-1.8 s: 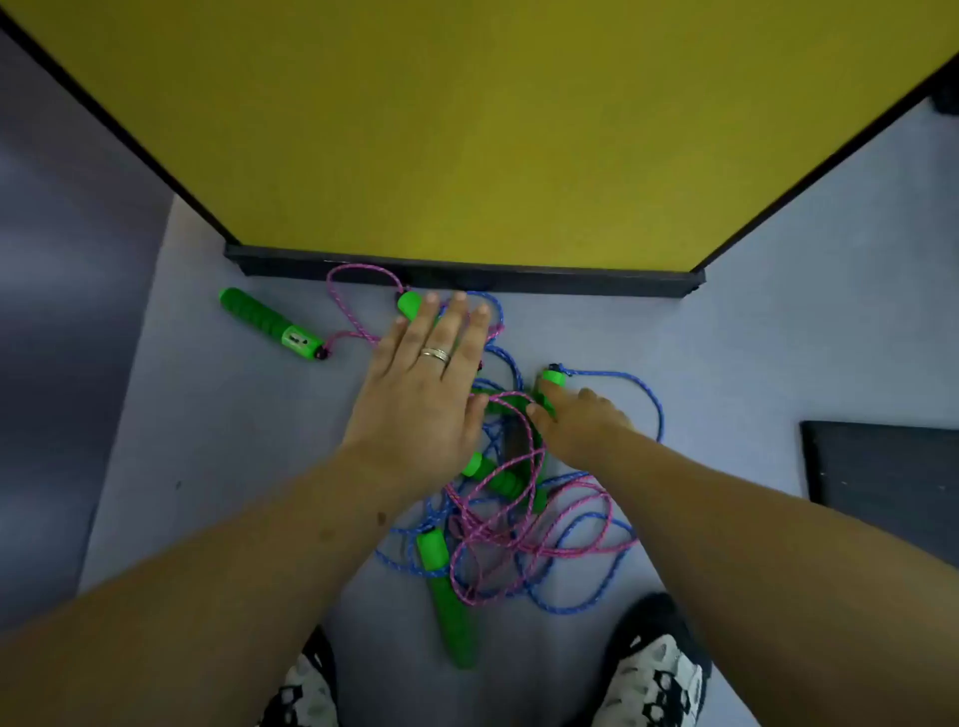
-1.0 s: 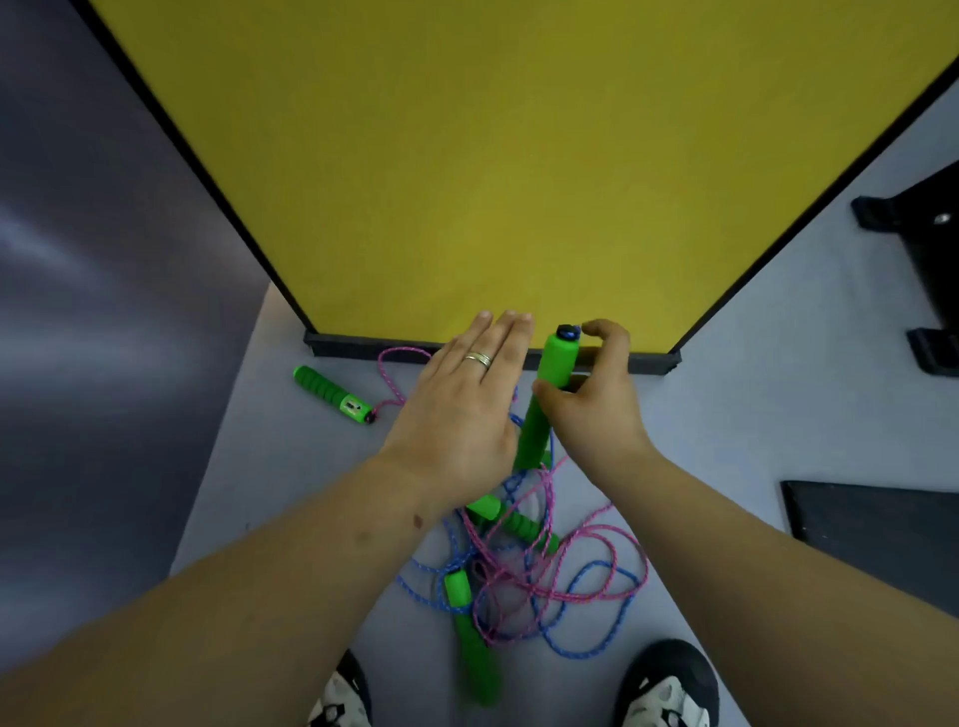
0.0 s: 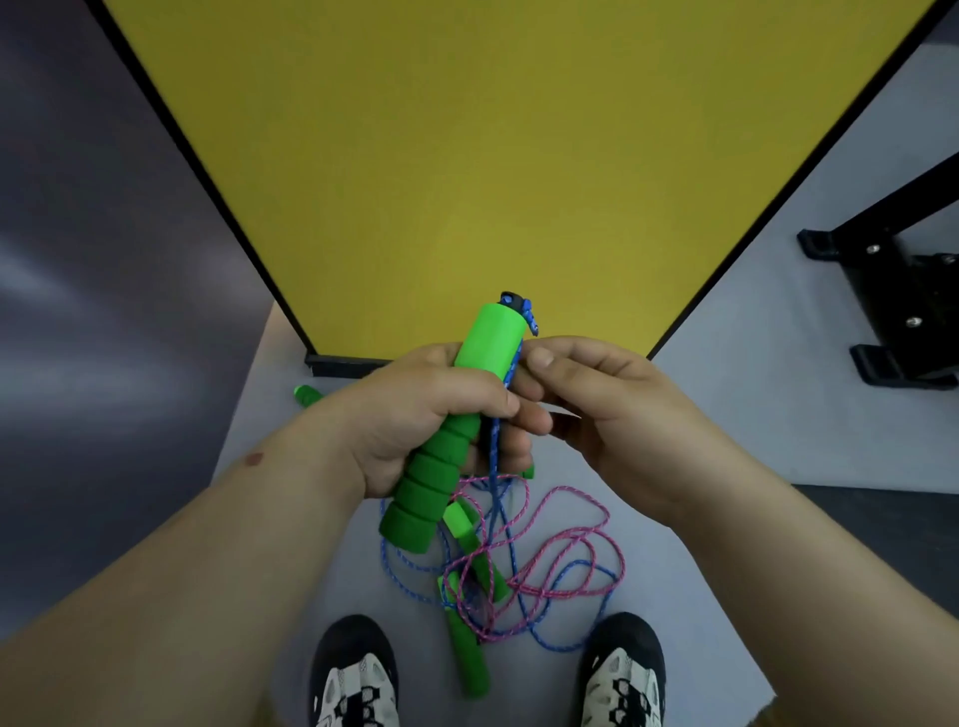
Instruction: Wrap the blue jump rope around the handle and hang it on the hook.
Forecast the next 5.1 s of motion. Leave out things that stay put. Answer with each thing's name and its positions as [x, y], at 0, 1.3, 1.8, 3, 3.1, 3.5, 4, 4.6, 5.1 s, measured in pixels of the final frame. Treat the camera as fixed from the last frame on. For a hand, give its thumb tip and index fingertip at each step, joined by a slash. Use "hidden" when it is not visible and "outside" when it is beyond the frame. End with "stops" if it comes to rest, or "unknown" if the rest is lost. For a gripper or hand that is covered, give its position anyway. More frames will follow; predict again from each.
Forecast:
blue jump rope with green handles: [457, 420] [475, 442] [469, 439] [470, 451] stops
left hand: [517, 408]/[536, 399] [532, 434]/[536, 429] [526, 418]/[538, 417] [524, 439]/[528, 435] [524, 438]/[529, 435] [524, 430]/[535, 431] [522, 438]/[535, 435] [526, 453]/[535, 439] [523, 442]/[534, 436]
right hand: [531, 357]/[523, 395] [586, 341]/[575, 332] [549, 374]/[535, 363] [584, 348]/[580, 344] [583, 348]/[573, 346] [551, 373]/[546, 373] [545, 380]/[540, 387] [584, 346]/[573, 347] [575, 355]/[573, 351]

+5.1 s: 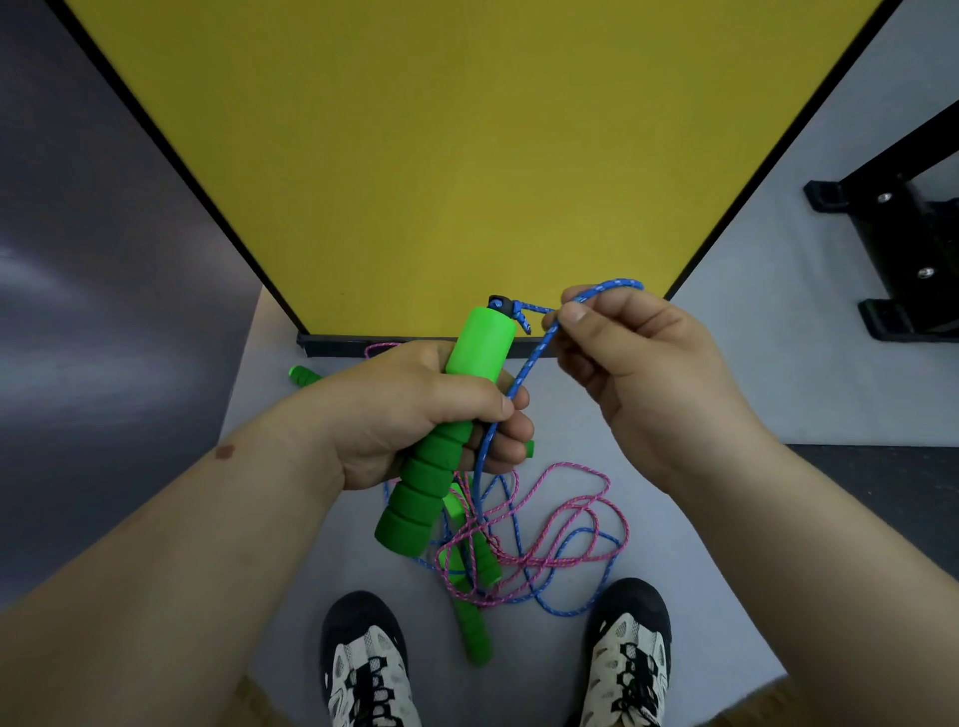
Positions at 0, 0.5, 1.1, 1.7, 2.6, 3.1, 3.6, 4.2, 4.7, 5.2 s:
right hand: [564, 317]/[561, 312] [530, 346]/[529, 348] [530, 348]/[521, 358] [544, 332]/[536, 335] [527, 348]/[525, 347] [554, 319]/[549, 327] [555, 319]/[555, 313] [536, 337]/[537, 330] [524, 356]/[519, 362] [557, 321]/[555, 319]

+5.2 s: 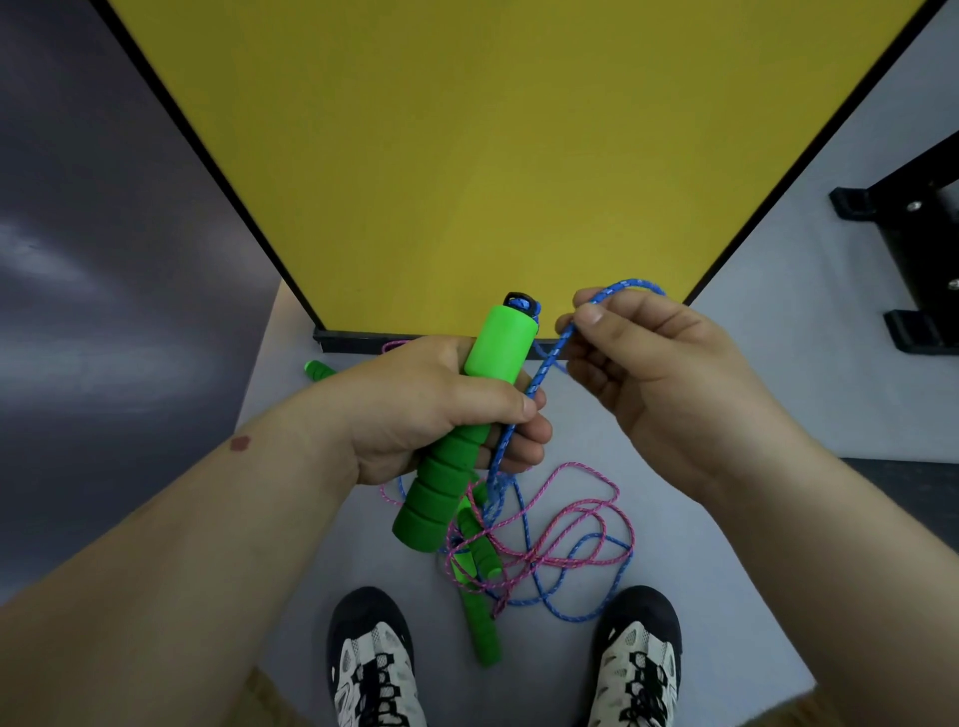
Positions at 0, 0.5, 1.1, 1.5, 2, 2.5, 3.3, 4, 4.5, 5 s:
right hand: [580, 321]/[579, 318] [592, 313]/[586, 309] [573, 327]/[572, 319] [540, 361]/[544, 349] [584, 318]/[583, 309] [580, 320]/[585, 312] [591, 309]/[589, 304] [585, 317]/[578, 318] [592, 312]/[590, 307] [565, 335]/[562, 331]

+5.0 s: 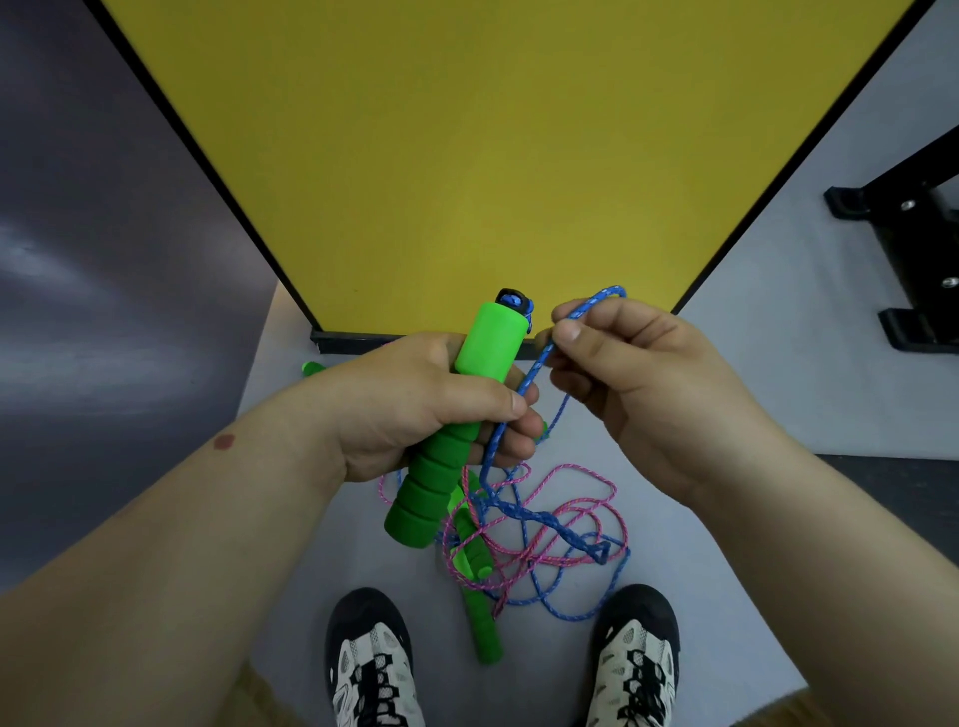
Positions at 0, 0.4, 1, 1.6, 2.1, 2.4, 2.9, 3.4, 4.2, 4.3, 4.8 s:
left hand: [525, 411]/[529, 401] [521, 414]/[531, 403] [523, 417]/[527, 408] [528, 423]/[525, 404] [521, 425]/[525, 408] [524, 421]/[530, 402] [521, 437]/[530, 408] [525, 442]/[531, 410] [518, 429]/[524, 411] [519, 423]/[523, 410] [520, 405]/[512, 390]
right hand: [559, 333]/[556, 328] [555, 336]/[551, 336] [571, 322]/[567, 325] [569, 323]/[570, 327] [578, 314]/[575, 317] [543, 351]/[545, 348] [568, 322]/[575, 336] [582, 315]/[584, 323] [554, 320]/[551, 318] [557, 331]/[559, 331] [595, 300]/[597, 310]

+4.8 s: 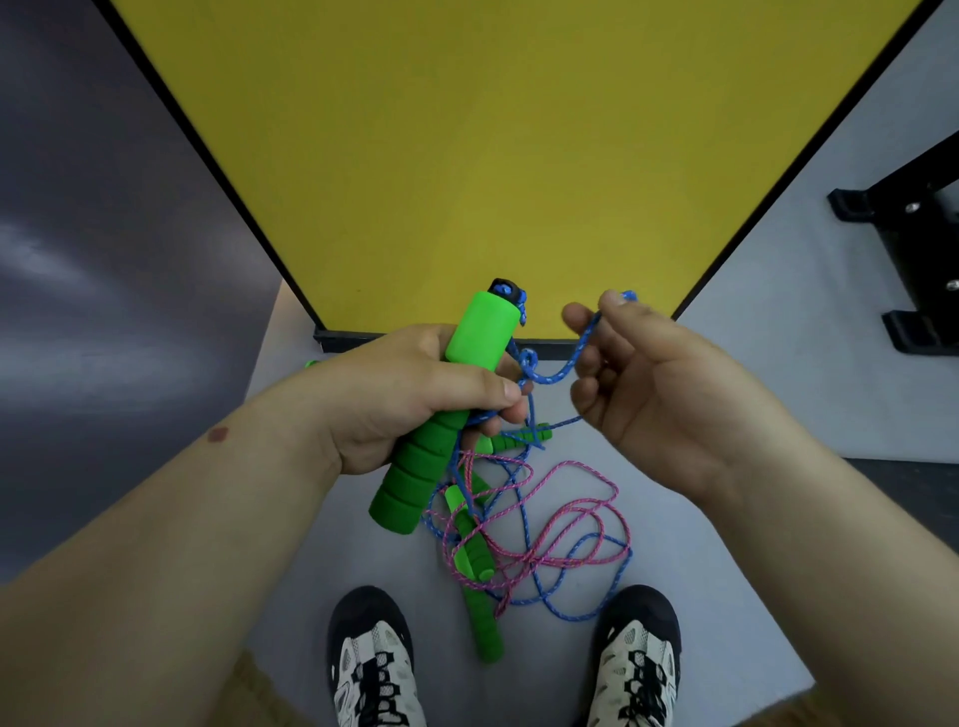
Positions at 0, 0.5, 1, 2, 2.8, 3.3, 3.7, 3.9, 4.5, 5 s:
blue jump rope with green handles: [453, 412] [453, 415] [460, 416] [460, 428] stops
left hand: [525, 404]/[517, 389] [521, 403]/[526, 396] [528, 402]/[539, 394] [524, 423]/[529, 410] [520, 429]/[528, 416] [525, 418]/[534, 402] stops
right hand: [599, 300]/[601, 310] [628, 285]/[629, 275] [535, 363]/[517, 339] [575, 316]/[568, 315] [604, 300]/[598, 297] [535, 341]/[530, 352] [570, 325]/[565, 331] [607, 294]/[595, 300] [606, 291]/[603, 297] [591, 302]/[588, 308]

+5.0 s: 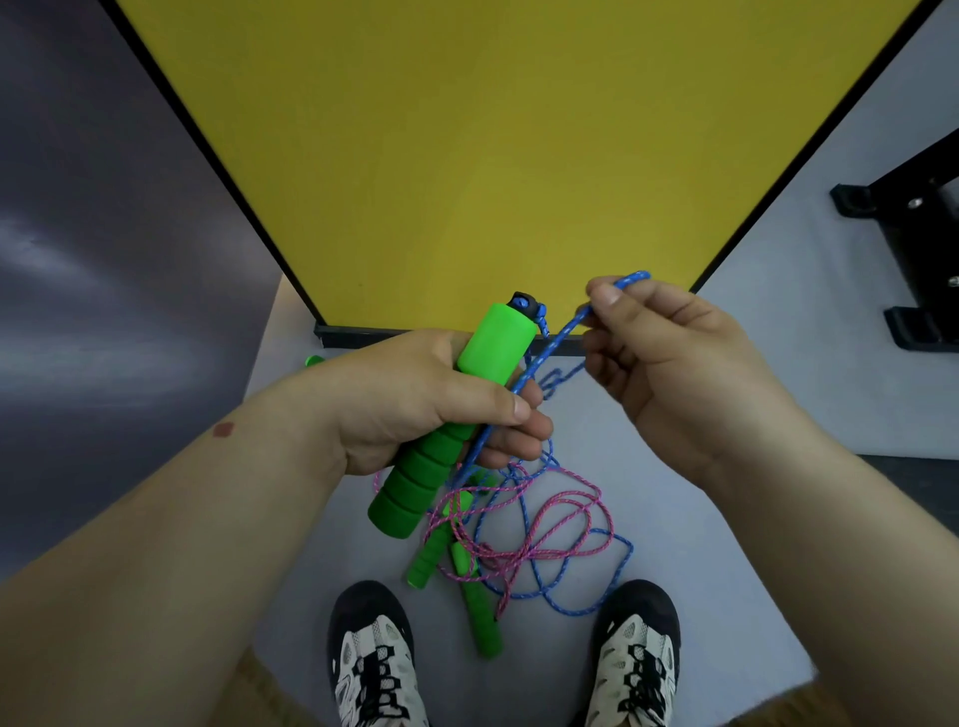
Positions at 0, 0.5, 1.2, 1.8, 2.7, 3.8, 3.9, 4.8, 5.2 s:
right hand: [594, 295]/[591, 301] [575, 308]/[572, 315] [587, 302]/[589, 308] [574, 316]/[570, 314] [617, 283]/[622, 285] [555, 331]/[556, 333] [578, 308]/[578, 308] [622, 273]/[622, 275] [597, 292]/[597, 285]

